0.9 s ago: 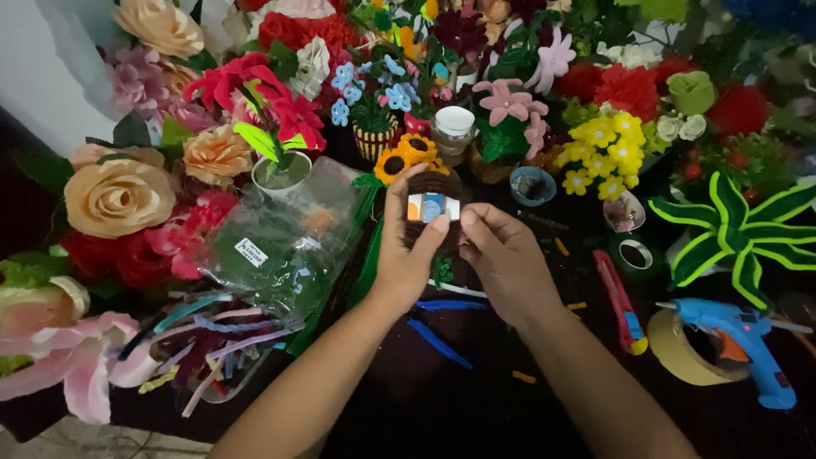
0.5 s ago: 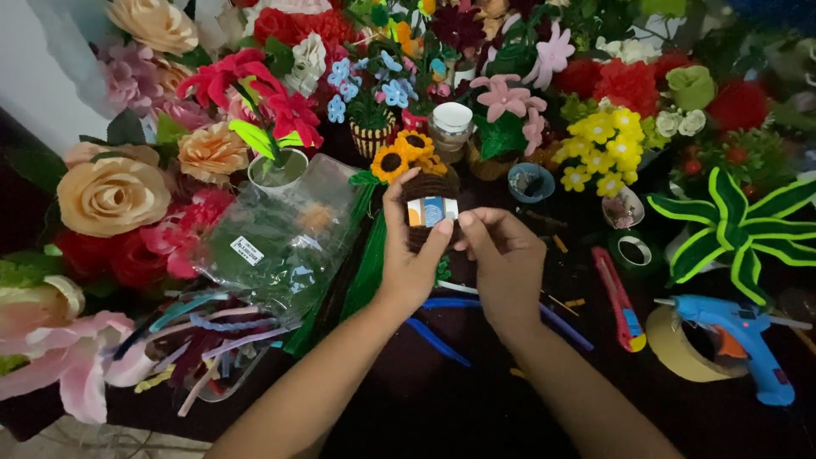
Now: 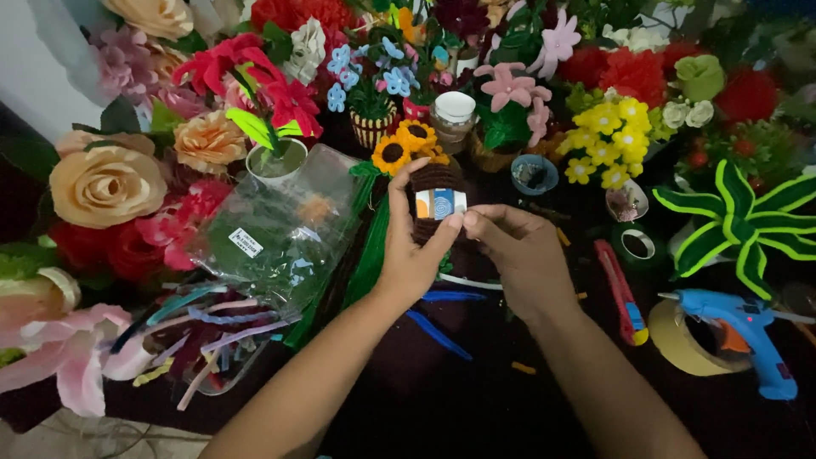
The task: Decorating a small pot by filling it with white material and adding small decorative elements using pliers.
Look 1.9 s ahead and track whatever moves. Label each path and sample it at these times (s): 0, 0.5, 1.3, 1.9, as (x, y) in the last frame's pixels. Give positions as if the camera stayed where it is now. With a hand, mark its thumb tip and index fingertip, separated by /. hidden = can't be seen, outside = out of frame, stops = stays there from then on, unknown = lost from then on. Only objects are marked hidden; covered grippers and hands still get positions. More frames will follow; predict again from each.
small brown pipe-cleaner pot with label and white filling: (437, 201) (442, 198) (393, 171) (422, 196)
left hand: (458, 214)/(426, 162) (457, 210)/(432, 158) (435, 192)/(371, 129) (448, 218)/(432, 157)
right hand: (455, 215)/(457, 217) (470, 210)/(460, 211) (493, 200)/(486, 189) (480, 228)/(472, 208)

